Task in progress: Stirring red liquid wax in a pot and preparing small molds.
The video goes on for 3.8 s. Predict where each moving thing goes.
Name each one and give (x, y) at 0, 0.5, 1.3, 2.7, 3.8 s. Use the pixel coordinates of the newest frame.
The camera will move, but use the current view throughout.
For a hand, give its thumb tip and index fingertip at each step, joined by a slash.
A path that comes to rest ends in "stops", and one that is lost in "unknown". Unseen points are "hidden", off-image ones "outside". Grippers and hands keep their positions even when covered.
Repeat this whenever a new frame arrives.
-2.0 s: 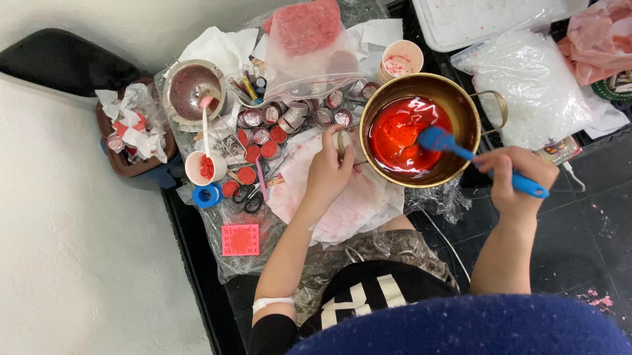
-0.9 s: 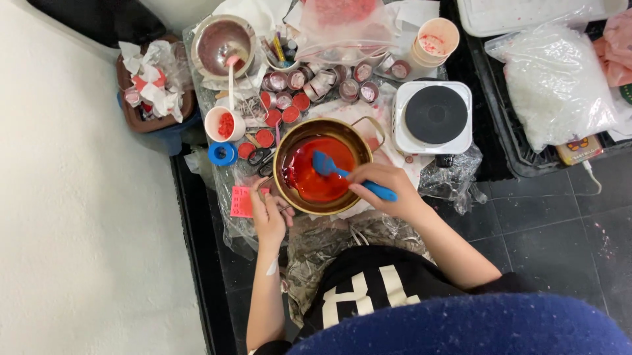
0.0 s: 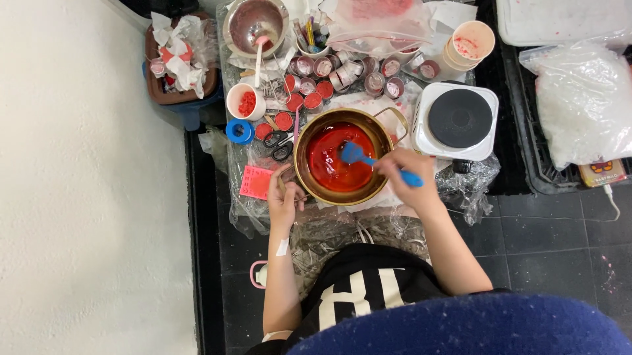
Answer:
brass pot with two handles: (343, 157) (348, 155) (351, 155) (353, 155) (356, 156)
blue silicone spatula: (377, 164) (383, 177) (392, 161) (383, 176) (392, 138)
left hand: (292, 182)/(287, 165) (302, 189)/(287, 162) (301, 188)/(293, 163) (303, 186)/(296, 162) (315, 203)/(305, 171)
right hand: (385, 162)/(380, 166) (396, 167)/(391, 179) (403, 153)/(396, 165) (386, 172)/(384, 179) (395, 149)/(393, 139)

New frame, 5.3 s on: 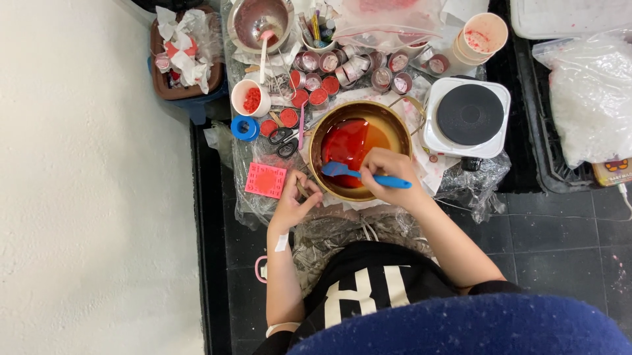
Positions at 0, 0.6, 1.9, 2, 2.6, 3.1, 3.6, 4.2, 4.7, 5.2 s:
blue silicone spatula: (362, 176) (361, 163) (386, 176) (377, 163) (377, 176) (360, 167) (360, 173) (360, 183) (377, 190) (377, 190)
pink silicone alphabet mold: (265, 180) (265, 180) (265, 180) (265, 180) (265, 180) (265, 180) (265, 180) (268, 182) (331, 156) (344, 159)
left hand: (320, 195)/(304, 187) (321, 195)/(307, 187) (318, 194)/(303, 160) (319, 194)/(304, 159) (318, 194)/(303, 159) (319, 191)/(302, 156) (306, 185)/(300, 159) (268, 176)/(252, 171) (317, 159)/(308, 141) (324, 163)/(320, 147)
right hand: (362, 170)/(377, 175) (361, 159)/(374, 167) (390, 152)/(390, 170) (371, 152)/(376, 156) (381, 149)/(382, 161) (359, 151)/(368, 156) (366, 171)/(362, 163) (370, 166)/(362, 160) (363, 159)/(358, 146) (374, 158)/(367, 154)

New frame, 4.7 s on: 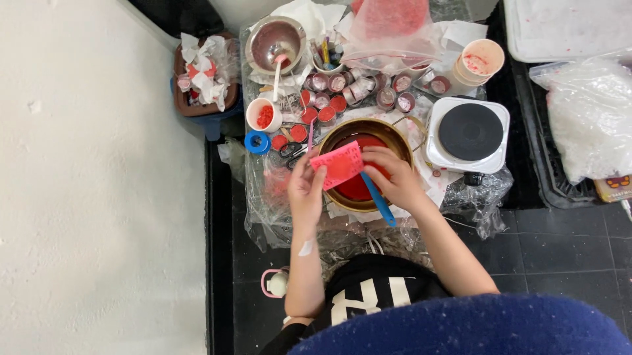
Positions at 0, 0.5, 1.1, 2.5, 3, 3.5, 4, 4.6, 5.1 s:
pink silicone alphabet mold: (337, 164) (349, 167) (350, 160) (355, 163) (352, 162) (353, 162) (349, 165) (357, 171) (360, 174)
left hand: (323, 168)/(316, 151) (330, 172)/(327, 157) (326, 170)/(336, 157) (352, 180)/(342, 162) (358, 183)/(342, 162) (355, 184)/(320, 154) (357, 188)/(328, 157) (340, 181)/(340, 169) (343, 179)/(340, 171)
right hand: (367, 170)/(363, 157) (378, 169)/(371, 165) (372, 177)/(367, 171) (377, 182)/(374, 162) (376, 181)/(375, 169) (376, 179)/(374, 169) (372, 184)/(370, 173) (386, 168)/(379, 165) (365, 183)/(364, 174)

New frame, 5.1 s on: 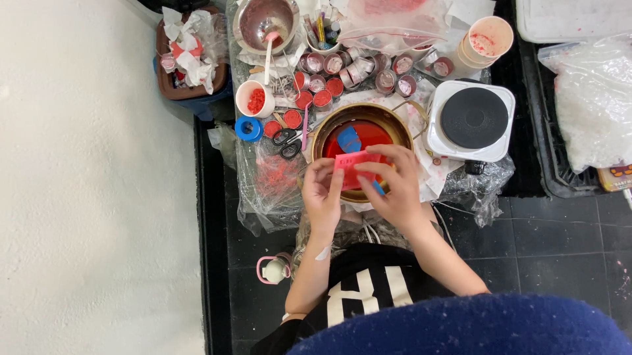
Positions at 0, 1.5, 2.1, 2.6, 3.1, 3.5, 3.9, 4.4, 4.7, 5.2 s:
pink silicone alphabet mold: (357, 169) (360, 180) (357, 177) (357, 174) (356, 171) (355, 160) (352, 160) (345, 160) stops
left hand: (339, 171)/(336, 162) (343, 172)/(347, 164) (344, 172)/(349, 167) (346, 173)/(349, 163) (346, 173)/(349, 165) (348, 172)/(349, 164) (348, 171)/(347, 163) (332, 169)/(332, 162) (332, 169)/(332, 161) (323, 170)/(325, 161)
right hand: (362, 177)/(361, 167) (356, 174)/(358, 159) (356, 174)/(354, 159) (357, 172)/(360, 159) (354, 172)/(356, 159) (354, 170)/(358, 160) (356, 170)/(357, 161) (361, 166)/(357, 160) (362, 166)/(360, 162) (373, 158)/(363, 157)

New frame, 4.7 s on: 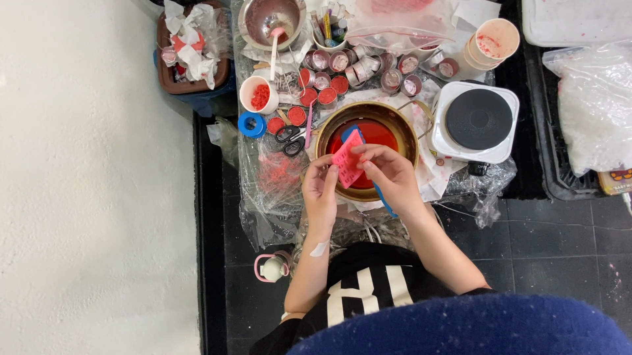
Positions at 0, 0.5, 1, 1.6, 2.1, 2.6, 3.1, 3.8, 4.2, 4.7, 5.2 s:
blue silicone spatula: (373, 177) (373, 177) (373, 177) (373, 177) (373, 177) (373, 177) (373, 177) (368, 170) (370, 166) (425, 156) (414, 162)
pink silicone alphabet mold: (349, 159) (346, 162) (343, 162) (339, 164) (330, 159) (336, 153) (355, 156) (275, 161) (268, 172) stops
left hand: (334, 168)/(334, 160) (325, 168)/(327, 160) (322, 167)/(324, 159) (318, 167)/(320, 158) (306, 165)/(309, 158) (313, 165)/(312, 158) (333, 169)/(328, 155) (259, 164)/(254, 154) (256, 171)/(250, 163) (291, 167)/(284, 156) (296, 169)/(291, 160)
right hand: (365, 165)/(363, 161) (376, 157)/(366, 156) (384, 145)/(367, 145) (383, 145)/(359, 130) (421, 132)/(416, 111) (383, 152)/(384, 131) (372, 159)/(378, 136) (387, 196)/(365, 188) (386, 199)/(368, 185) (453, 149)/(447, 154) (438, 152)/(427, 162)

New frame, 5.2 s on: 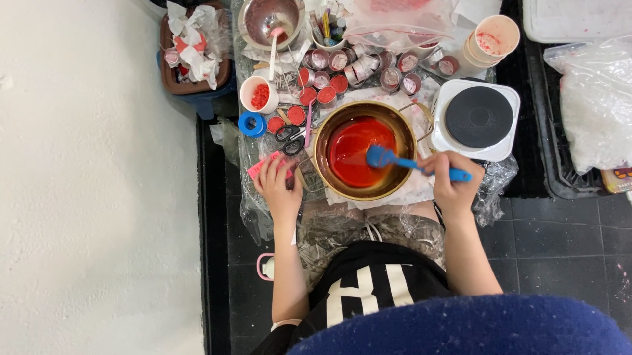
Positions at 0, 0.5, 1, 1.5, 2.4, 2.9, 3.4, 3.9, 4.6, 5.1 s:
blue silicone spatula: (415, 165) (400, 179) (364, 170) (359, 171) (356, 177) (356, 181) (360, 175) (354, 183) (370, 161) (375, 147)
left hand: (297, 171)/(293, 163) (311, 173)/(304, 157) (309, 181)/(300, 150) (314, 182)/(307, 155) (314, 184)/(308, 156) (314, 183)/(307, 155) (313, 184)/(307, 156) (313, 181)/(307, 156) (314, 183)/(307, 154) (313, 180)/(304, 147)
right hand: (439, 153)/(428, 164) (418, 170)/(411, 183) (369, 177)/(365, 179) (370, 175)/(363, 190) (371, 182)/(359, 196) (360, 188)/(366, 198) (371, 177)/(374, 194) (361, 182)/(366, 201) (396, 146)/(387, 174) (386, 169)/(384, 157)

